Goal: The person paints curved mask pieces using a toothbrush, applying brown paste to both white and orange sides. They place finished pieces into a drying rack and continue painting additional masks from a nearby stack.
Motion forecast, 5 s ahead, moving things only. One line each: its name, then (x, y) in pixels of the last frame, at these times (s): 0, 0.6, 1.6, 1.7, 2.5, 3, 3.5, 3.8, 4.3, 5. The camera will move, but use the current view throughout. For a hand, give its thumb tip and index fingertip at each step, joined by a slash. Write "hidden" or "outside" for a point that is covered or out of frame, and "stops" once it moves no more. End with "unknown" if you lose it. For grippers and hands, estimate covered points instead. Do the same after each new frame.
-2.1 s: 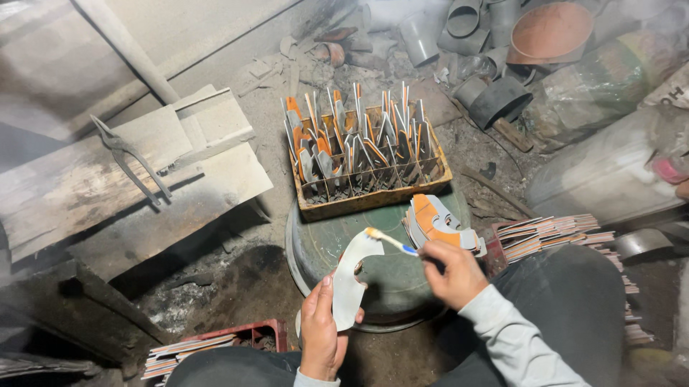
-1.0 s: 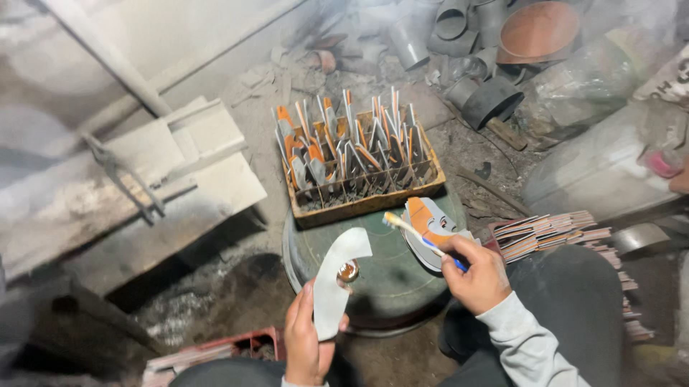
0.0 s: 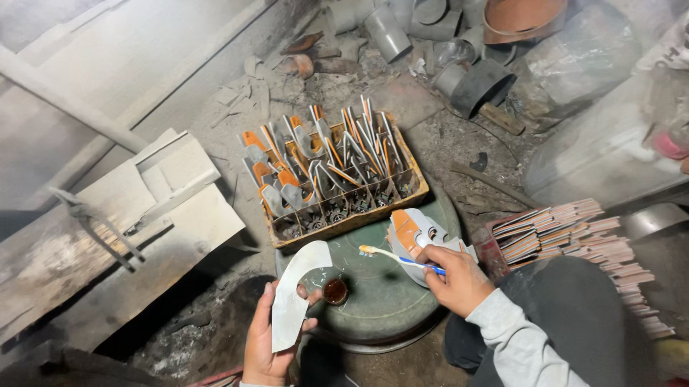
blue and white toothbrush: (401, 259) (402, 263) (404, 256) (405, 255) (444, 228) (469, 219) (453, 223) (449, 224) (412, 257) (352, 288)
white curved mask piece: (291, 292) (282, 233) (265, 226) stops
orange curved mask piece: (407, 233) (407, 233) (407, 233) (407, 233) (407, 233) (409, 233) (410, 233) (409, 234) (315, 290) (210, 349)
left hand: (266, 288)/(291, 279) (261, 245)/(262, 234) (317, 221)/(317, 211) (277, 234)/(309, 218) (405, 260)/(397, 258) (407, 244)/(386, 251) (411, 246)/(388, 249) (403, 242)/(389, 245) (280, 281)/(297, 277) (208, 342)/(218, 329)
right hand: (428, 271)/(422, 261) (427, 273)/(421, 264) (432, 268)/(426, 260) (433, 267)/(427, 258) (465, 246)/(460, 237) (483, 239)/(482, 228) (471, 245)/(468, 234) (468, 246)/(465, 236) (434, 269)/(430, 260) (376, 299)/(366, 286)

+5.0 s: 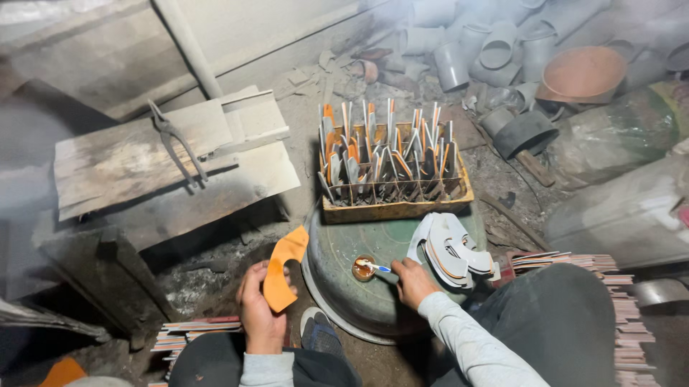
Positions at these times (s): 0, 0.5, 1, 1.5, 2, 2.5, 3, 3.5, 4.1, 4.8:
blue and white toothbrush: (381, 269) (389, 269) (387, 265) (391, 260) (396, 259) (404, 266) (401, 252) (415, 244) (387, 269) (404, 279)
orange curved mask piece: (278, 268) (290, 261) (328, 263) (343, 265) (348, 265) (337, 255) (337, 258) (336, 256) (311, 247) (317, 253)
left hand: (261, 270)/(270, 263) (269, 263)/(284, 260) (309, 260)/(320, 259) (324, 263)/(336, 262) (328, 264)/(340, 262) (316, 259)/(328, 257) (319, 263)/(330, 259) (318, 261)/(330, 259) (290, 253)/(305, 250) (295, 253)/(308, 251)
right hand: (401, 283)/(394, 269) (413, 269)/(412, 273) (405, 274)/(403, 268) (402, 276)/(402, 273) (407, 274)/(404, 268) (420, 275)/(419, 269) (419, 268)/(419, 263) (426, 258)/(426, 253) (402, 278)/(401, 271) (422, 276)/(424, 278)

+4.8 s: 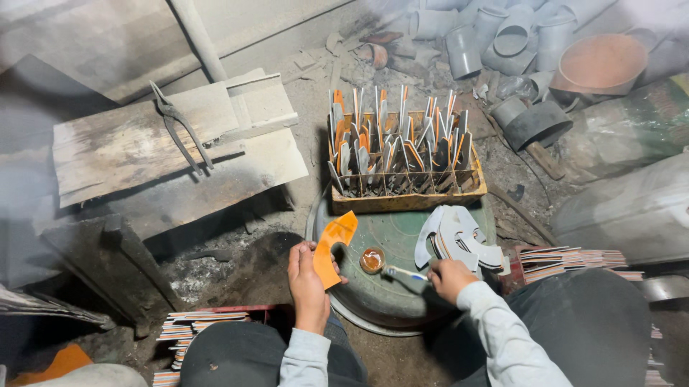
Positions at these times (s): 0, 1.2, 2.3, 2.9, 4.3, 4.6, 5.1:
blue and white toothbrush: (411, 274) (379, 261) (391, 255) (405, 259) (396, 265) (407, 263) (432, 238)
orange curved mask piece: (326, 247) (349, 253) stops
left hand: (304, 246)/(317, 244) (332, 259)/(334, 252) (331, 258)/(333, 252) (324, 257)/(326, 253) (332, 261)/(332, 254) (333, 262)/(334, 256) (327, 262)/(328, 252)
right hand: (430, 273)/(432, 274) (400, 271)/(400, 264) (411, 268)/(409, 261) (424, 268)/(422, 262) (415, 277)/(414, 270) (426, 273)/(424, 268) (446, 250)/(447, 245)

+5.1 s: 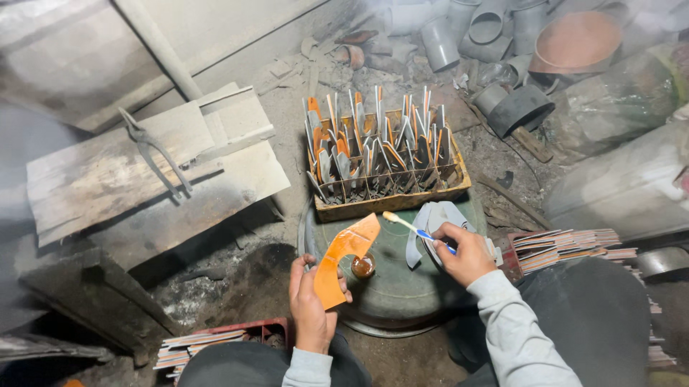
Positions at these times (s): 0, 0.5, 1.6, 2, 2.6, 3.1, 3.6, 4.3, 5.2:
blue and white toothbrush: (420, 232) (417, 233) (387, 259) (403, 263) (407, 258) (419, 247) (432, 254) (416, 260) (461, 229)
orange curved mask piece: (334, 256) (320, 251) (328, 251) (302, 240) (361, 256) (371, 258) (375, 256) (391, 259) (395, 261)
left hand: (314, 267)/(315, 257) (295, 259)/(316, 257) (306, 260)/(330, 254) (301, 262)/(316, 250) (351, 286)/(342, 263) (361, 287)/(354, 266) (366, 287)/(359, 264) (379, 291)/(369, 267) (381, 295)/(371, 271)
right hand: (435, 243)/(436, 239) (434, 248)/(433, 244) (408, 270)/(400, 256) (422, 262)/(424, 261) (431, 267)/(430, 259) (446, 263)/(441, 254) (455, 267)/(449, 260) (451, 270)/(443, 259) (486, 248)/(483, 238)

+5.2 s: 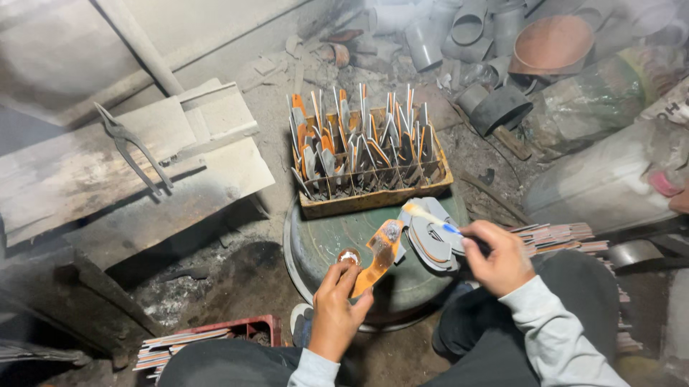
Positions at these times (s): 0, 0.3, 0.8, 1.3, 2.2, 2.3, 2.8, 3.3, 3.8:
blue and white toothbrush: (445, 225) (424, 247) (422, 255) (447, 238) (417, 284) (429, 260) (438, 220) (394, 272) (434, 254)
orange curved mask piece: (381, 258) (385, 260) (389, 263) (385, 260) (381, 262) (385, 262) (372, 252) (367, 242) (391, 269)
left hand: (368, 292)/(358, 268) (370, 295)/(362, 272) (373, 298)/(364, 273) (369, 295)/(360, 270) (369, 294)/(360, 270) (370, 297)/(361, 274) (365, 288)/(354, 266) (371, 277)/(379, 264) (368, 304)/(342, 246)
right hand: (469, 243)/(466, 233) (451, 264)/(443, 253) (453, 268)/(449, 258) (471, 252)/(468, 242) (449, 295)/(441, 284) (457, 276)/(450, 265) (462, 241)/(457, 237) (380, 306)/(379, 276) (434, 280)/(411, 290)

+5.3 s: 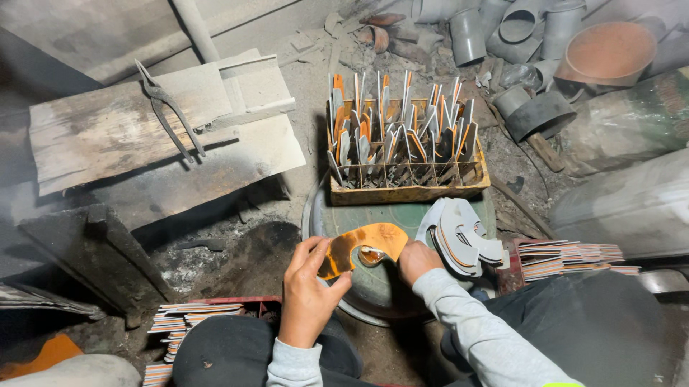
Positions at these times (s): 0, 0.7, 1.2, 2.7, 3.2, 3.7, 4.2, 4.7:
blue and white toothbrush: hidden (407, 255) (419, 304) (394, 258) (444, 256) (400, 254) (394, 252) (428, 240)
orange curved mask piece: (362, 238) (354, 228) (352, 235) (373, 235) (377, 240) (339, 225) (343, 227) (360, 242)
left hand: (345, 272)/(328, 240) (349, 267)/(320, 220) (343, 269)/(326, 234) (373, 274)/(348, 242) (371, 278)/(352, 245) (342, 261)/(323, 238) (345, 262)/(321, 236) (355, 277)/(338, 246)
right hand: (407, 259)/(404, 255) (427, 263)/(427, 258) (441, 303)/(437, 303) (419, 271)/(419, 261) (470, 263)/(464, 250) (425, 264)/(417, 253) (421, 264)/(414, 253) (452, 253)/(448, 244)

